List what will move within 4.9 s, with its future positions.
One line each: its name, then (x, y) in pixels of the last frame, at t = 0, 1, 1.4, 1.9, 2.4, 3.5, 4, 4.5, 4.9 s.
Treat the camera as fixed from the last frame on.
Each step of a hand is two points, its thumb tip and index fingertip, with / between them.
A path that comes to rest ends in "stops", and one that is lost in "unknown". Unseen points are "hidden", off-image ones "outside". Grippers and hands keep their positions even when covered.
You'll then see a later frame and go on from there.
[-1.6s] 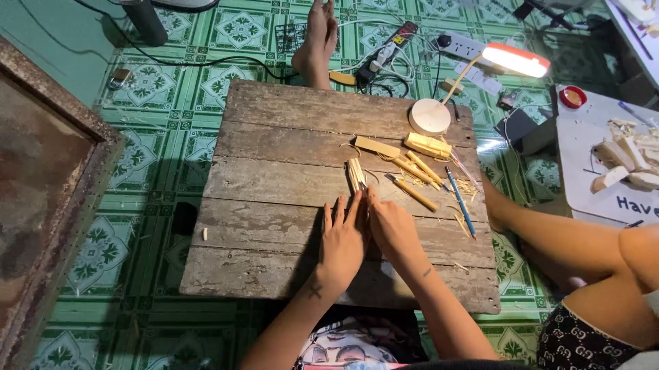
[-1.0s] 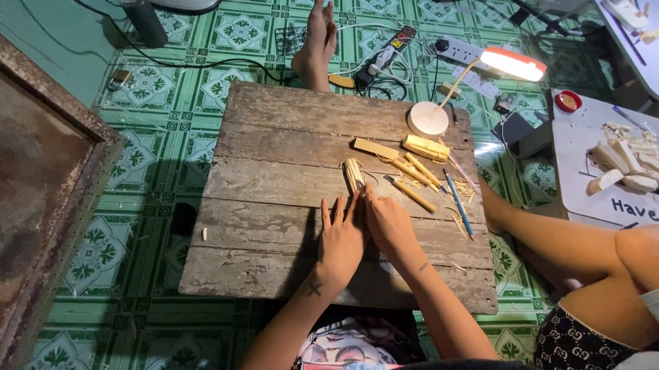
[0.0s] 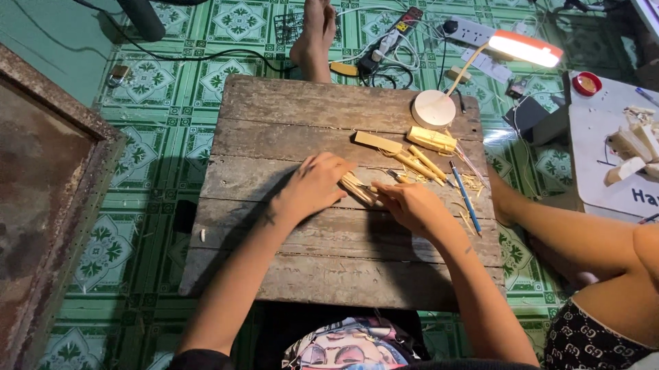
small grooved wooden block: (357, 188) (353, 192) (353, 192) (361, 156) (352, 128) stops
wooden-handled carving chisel: (375, 190) (375, 195) (375, 194) (381, 175) (375, 153) (372, 154) (370, 154) (370, 157) hidden
left hand: (346, 196)/(351, 169) (348, 200)/(349, 183) (349, 202)/(350, 183) (351, 146)/(349, 130) (369, 140)/(347, 105) (370, 143)/(352, 117) (369, 141)/(357, 125) (369, 141)/(342, 123) (374, 136)/(347, 125)
right hand: (385, 200)/(374, 186) (383, 203)/(375, 195) (384, 204)/(376, 193) (382, 185)/(375, 167) (367, 161)/(366, 142) (368, 166)/(367, 145) stops

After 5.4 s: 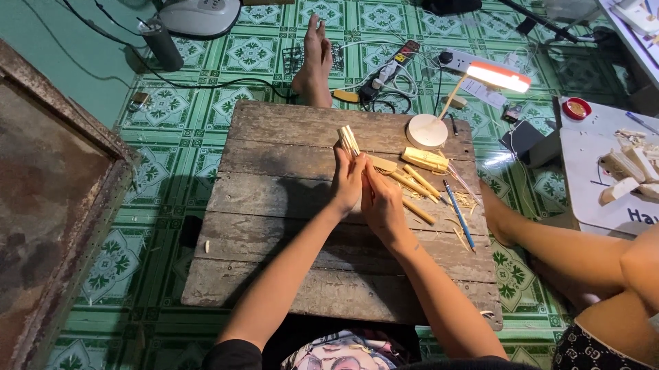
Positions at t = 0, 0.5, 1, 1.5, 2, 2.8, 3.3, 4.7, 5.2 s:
small grooved wooden block: (349, 145) (350, 145) (350, 145) (352, 146) (352, 147) (367, 153) (378, 158) (350, 191) (349, 187)
wooden-handled carving chisel: hidden hidden hidden hidden hidden (376, 162) (398, 153) (376, 179) (373, 199)
left hand: (368, 153)/(342, 144) (371, 152)/(362, 141) (372, 155)/(355, 135) (375, 151)/(349, 141) (376, 149)/(348, 140) (387, 155)/(366, 151) (383, 153)/(386, 153) (345, 197)/(352, 180) (362, 201)/(339, 153)
right hand: (365, 178)/(364, 155) (364, 176)/(364, 157) (367, 178)/(366, 157) (367, 180)/(363, 157) (368, 185)/(366, 159) (369, 180)/(375, 148) (397, 163)/(400, 142) (377, 188)/(370, 179) (376, 210)/(375, 195)

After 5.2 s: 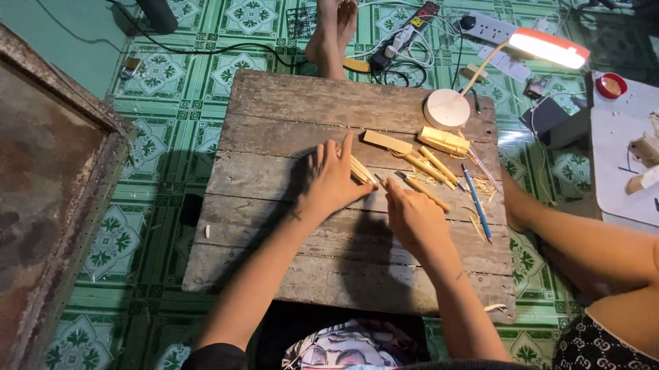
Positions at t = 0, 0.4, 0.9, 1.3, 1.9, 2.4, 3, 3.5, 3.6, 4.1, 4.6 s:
wooden-handled carving chisel: (385, 186) (373, 190) (371, 189) (372, 188) (370, 188) (367, 186) (367, 183) (367, 179) (367, 178) (365, 171) (381, 175)
left hand: (373, 187)/(351, 133) (367, 192)/(356, 133) (366, 192)/(354, 144) (368, 191)/(352, 141) (365, 191)/(351, 148) (363, 190)/(352, 149) (355, 191)/(352, 150) (353, 190)/(351, 151) (355, 189)/(351, 150) (350, 185)/(352, 151) (364, 197)/(352, 149)
right hand: (388, 198)/(387, 181) (376, 205)/(376, 181) (376, 202)/(376, 181) (374, 203)/(375, 181) (377, 206)/(374, 179) (373, 201)/(372, 176) (374, 199)/(371, 172) (373, 196)/(370, 165) (371, 196)/(369, 165) (370, 190)/(368, 160) (385, 192)/(382, 171)

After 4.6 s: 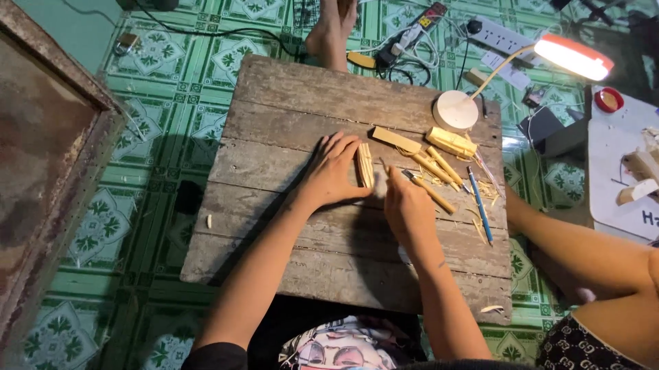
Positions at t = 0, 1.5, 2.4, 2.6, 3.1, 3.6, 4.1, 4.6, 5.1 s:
wooden-handled carving chisel: (387, 171) (377, 185) (378, 184) (378, 184) (378, 184) (377, 185) (375, 184) stops
left hand: (370, 192)/(360, 143) (361, 233)/(370, 205) (386, 231)/(386, 197) (388, 226)/(386, 193) (390, 225)/(388, 198) stops
right hand: (390, 189)/(389, 167) (384, 202)/(379, 170) (382, 202)/(378, 168) (384, 203)/(379, 169) (385, 202)/(381, 169) (388, 207)/(380, 170) (380, 200)/(379, 171) (373, 200)/(381, 172) (370, 201)/(378, 169)

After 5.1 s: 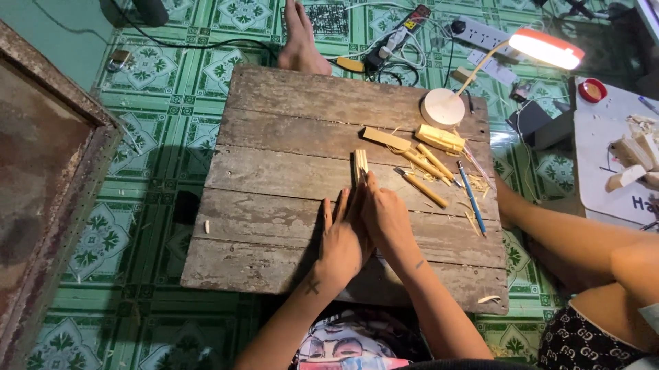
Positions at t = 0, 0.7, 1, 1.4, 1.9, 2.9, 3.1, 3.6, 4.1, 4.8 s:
small grooved wooden block: (360, 170) (361, 171) (361, 160) (350, 125) (348, 127) (330, 124) (330, 125) (329, 125) (334, 126) (334, 124)
wooden-handled carving chisel: (366, 181) (372, 180) (374, 172) (364, 146) (363, 149) (354, 161) (354, 161) (354, 162) (357, 164) (357, 157)
left hand: (381, 227)/(376, 198) (361, 204)/(359, 174) (359, 147)/(352, 120) (335, 106)/(351, 96) (375, 133)/(365, 119) (352, 125)/(341, 116) (351, 127)/(342, 117) (351, 133)/(344, 118) (358, 119)/(354, 145) (352, 123)/(351, 128)
right hand: (364, 203)/(370, 170) (374, 191)/(372, 178) (378, 184)/(372, 163) (369, 163)/(363, 132) (364, 165)/(372, 132) (352, 168)/(354, 171) (352, 169)/(355, 171) (351, 167)/(352, 172) (354, 168)/(354, 170) (355, 168)/(356, 167)

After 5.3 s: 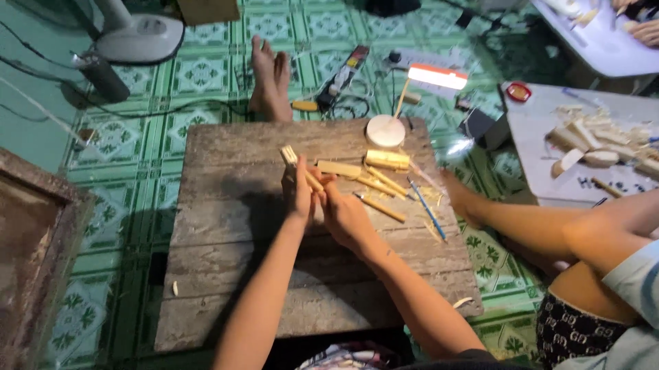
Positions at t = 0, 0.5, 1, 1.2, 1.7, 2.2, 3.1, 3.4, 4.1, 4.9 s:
small grooved wooden block: (291, 160) (292, 167) (298, 162) (297, 163) (304, 166) (308, 166) (301, 164) (307, 165) (309, 166) (314, 165)
wooden-handled carving chisel: (314, 183) (314, 184) (320, 182) (317, 184) (322, 187) (322, 186) (322, 187) (326, 189) stops
left hand: (303, 156)/(310, 163) (287, 160)/(302, 165) (321, 165)/(313, 165) (321, 164)/(314, 167) (316, 161)/(329, 176) (316, 160)/(337, 168) (311, 159)/(321, 164) (316, 161)/(334, 172) (293, 159)/(320, 171) (297, 160)/(324, 167)
right hand: (321, 195)/(326, 197) (324, 201)/(323, 188) (324, 194)/(320, 185) (322, 195)/(315, 183) (322, 199)/(319, 186) (324, 196)/(317, 180) (325, 196)/(329, 207) (324, 199)/(332, 209) (333, 202)/(343, 209) (332, 201)/(345, 212)

